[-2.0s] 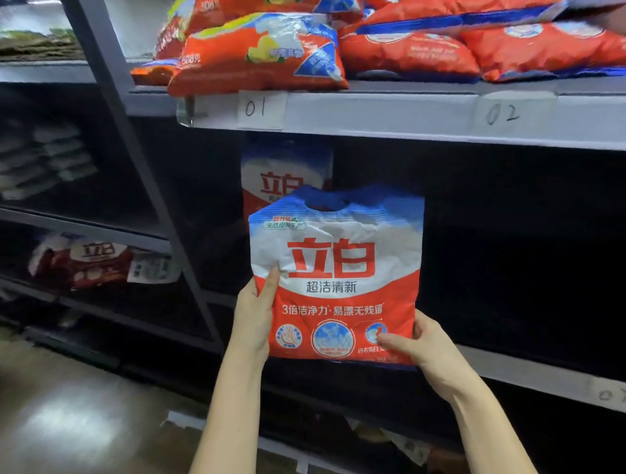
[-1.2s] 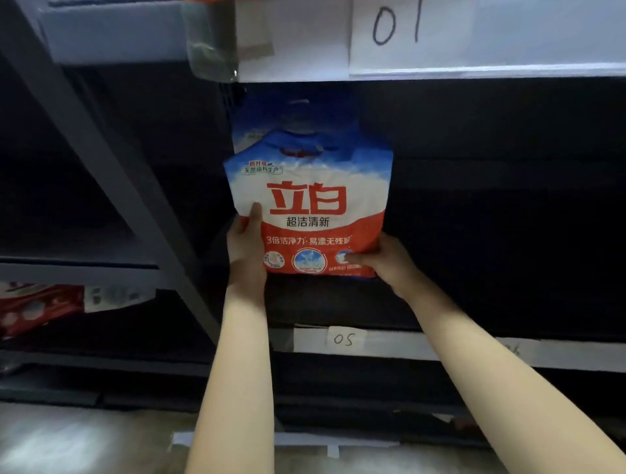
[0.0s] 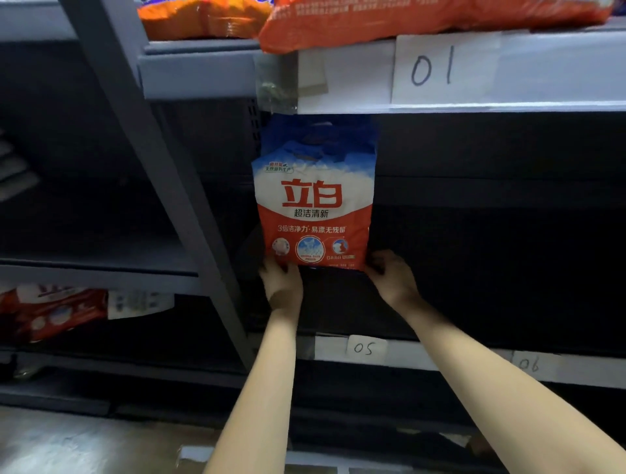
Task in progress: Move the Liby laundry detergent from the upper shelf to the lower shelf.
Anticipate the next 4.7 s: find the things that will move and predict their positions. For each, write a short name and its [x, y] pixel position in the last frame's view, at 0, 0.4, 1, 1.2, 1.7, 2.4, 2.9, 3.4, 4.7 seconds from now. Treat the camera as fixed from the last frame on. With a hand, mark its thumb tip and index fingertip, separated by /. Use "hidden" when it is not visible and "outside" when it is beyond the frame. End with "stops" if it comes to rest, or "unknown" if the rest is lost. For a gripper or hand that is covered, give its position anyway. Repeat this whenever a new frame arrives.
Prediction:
red, white and blue Liby detergent bag: hidden hidden outside outside outside outside outside outside [597, 159]
left hand: [288, 256]/[273, 248] [415, 307]/[413, 295] outside outside outside outside outside outside [587, 139]/[544, 114]
right hand: [361, 264]/[369, 256] [471, 323]/[466, 304] outside outside outside outside outside outside outside

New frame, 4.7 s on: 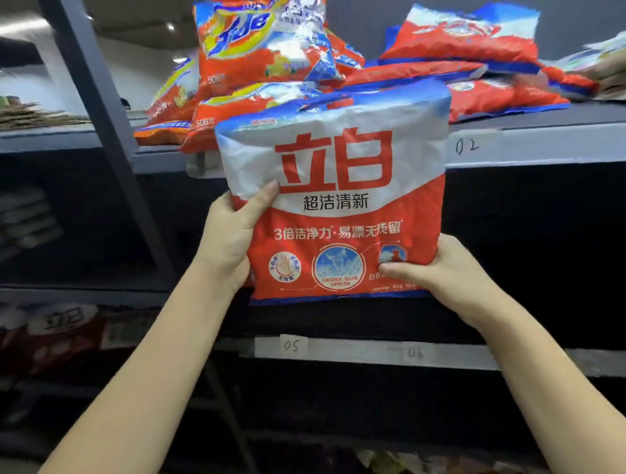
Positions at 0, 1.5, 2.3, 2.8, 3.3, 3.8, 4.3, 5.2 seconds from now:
red, white and blue Liby detergent bag: [335, 195] [253, 246] [271, 249] stops
red, white and blue Liby detergent bag: [468, 37] [468, 37] [468, 37] [468, 37] [468, 37] [471, 41] outside outside
left hand: [280, 186]/[282, 177] [257, 305]/[232, 292] [419, 359]/[424, 344] [534, 146]/[521, 150] [460, 23]/[453, 24] [417, 24]/[391, 38] outside [510, 60]/[538, 53]
right hand: [379, 267]/[375, 239] [297, 306]/[304, 288] [436, 366]/[438, 333] [606, 154]/[593, 117] [573, 46]/[569, 73] [520, 27]/[543, 59] [511, 27]/[503, 40] outside

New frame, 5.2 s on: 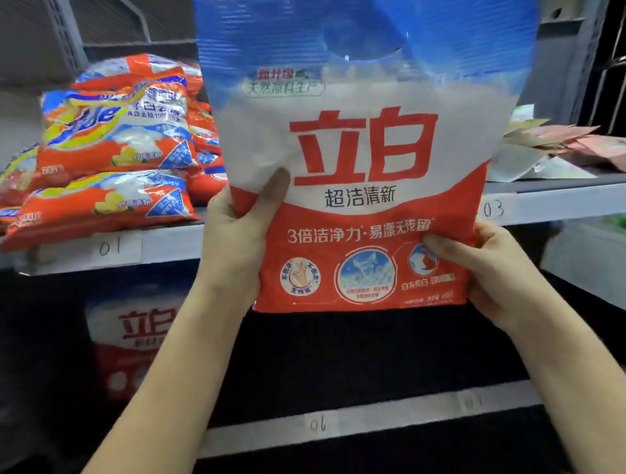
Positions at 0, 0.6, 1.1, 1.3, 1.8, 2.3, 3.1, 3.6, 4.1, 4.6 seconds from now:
red, white and blue Liby detergent bag: [364, 161] [311, 399] [257, 307] [252, 290] [253, 271] [259, 276] stops
red, white and blue Liby detergent bag: [282, 155] [282, 155] [282, 155] [282, 155] [282, 155] [282, 155] [282, 155] [282, 155] [300, 144] [305, 139]
left hand: [291, 175]/[304, 173] [283, 372]/[288, 374] [248, 305]/[248, 307] [243, 289]/[243, 289] [240, 270]/[240, 276] [271, 333]/[270, 325] [330, 285]/[332, 273] [282, 168]/[282, 165] [279, 160]/[274, 141] [289, 147]/[279, 133]
right hand: [427, 240]/[417, 220] [366, 419]/[368, 405] [311, 332]/[313, 324] [300, 313]/[304, 306] [299, 287]/[305, 292] [318, 328]/[316, 322] [349, 285]/[337, 266] [341, 160]/[336, 155] [323, 153]/[318, 147] [337, 139]/[336, 148]

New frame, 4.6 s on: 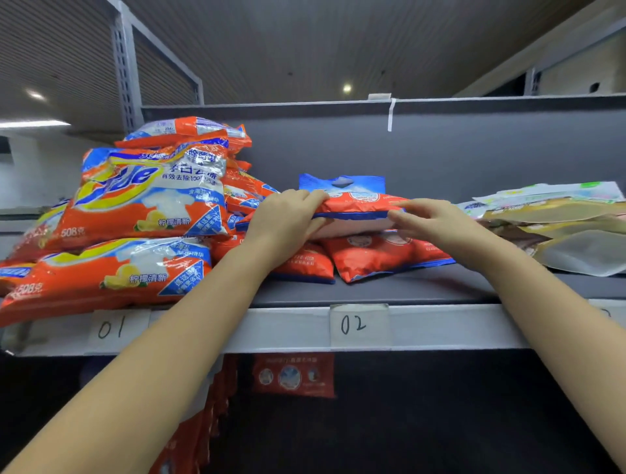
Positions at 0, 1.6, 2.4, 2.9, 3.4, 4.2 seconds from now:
red, white and blue Liby detergent bag: [347, 207] outside [290, 426] [291, 360] [288, 366] [283, 381]
left hand: [329, 216]/[319, 199] [289, 448]/[321, 450] [238, 387]/[240, 390] unknown
right hand: [385, 211]/[382, 220] outside outside/[340, 471] [314, 387]/[320, 374] [331, 392]/[329, 411] outside

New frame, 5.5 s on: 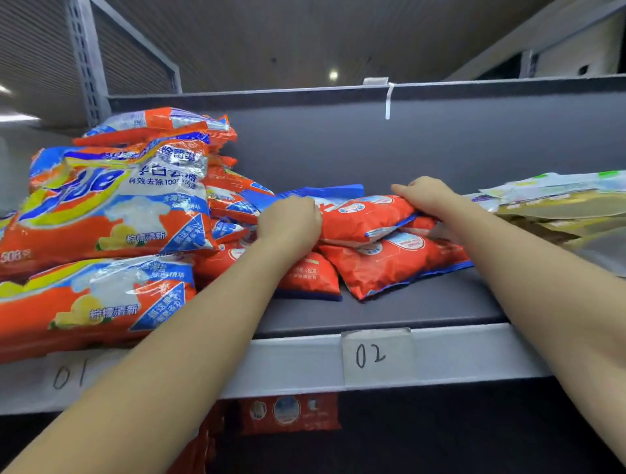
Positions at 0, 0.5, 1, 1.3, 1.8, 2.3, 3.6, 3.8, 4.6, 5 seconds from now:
red, white and blue Liby detergent bag: [357, 217] [363, 216] [369, 215] [369, 207] [368, 196] [373, 167] outside outside [269, 394] [273, 392]
left hand: [307, 201]/[301, 209] [291, 205]/[280, 203] [297, 203]/[284, 211] [332, 180]/[315, 204] [330, 189]/[334, 197] [310, 153]/[316, 154] outside outside [243, 366]/[239, 360] [250, 399]/[244, 399]
right hand: [392, 187]/[405, 201] [398, 181]/[428, 199] [400, 197]/[428, 210] [406, 193]/[431, 210] [425, 193]/[438, 200] [436, 220]/[420, 221] outside outside [306, 423]/[313, 400] [315, 425]/[326, 426]

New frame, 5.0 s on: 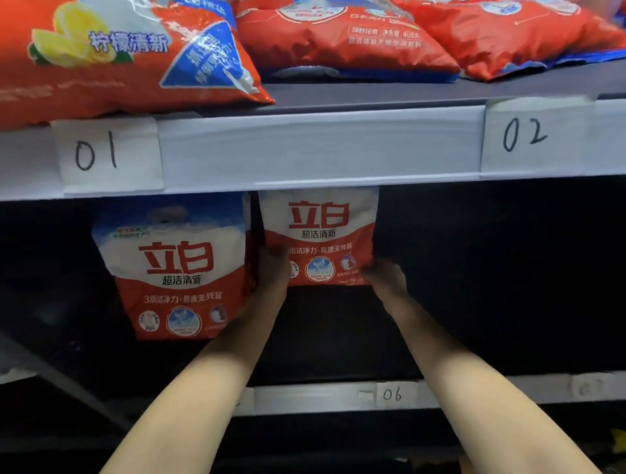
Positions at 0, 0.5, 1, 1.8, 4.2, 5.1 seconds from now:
red, white and blue Liby detergent bag: [319, 227] [338, 240] [338, 240] [338, 240] [338, 240] hidden
red, white and blue Liby detergent bag: [518, 31] [518, 31] [518, 31] [484, 36] outside outside
left hand: [286, 240]/[278, 241] [359, 348]/[359, 338] [550, 283]/[510, 261] outside outside [473, 33]/[513, 20]
right hand: [351, 262]/[359, 265] [399, 346]/[390, 328] outside/[580, 243] outside/[606, 22] outside outside

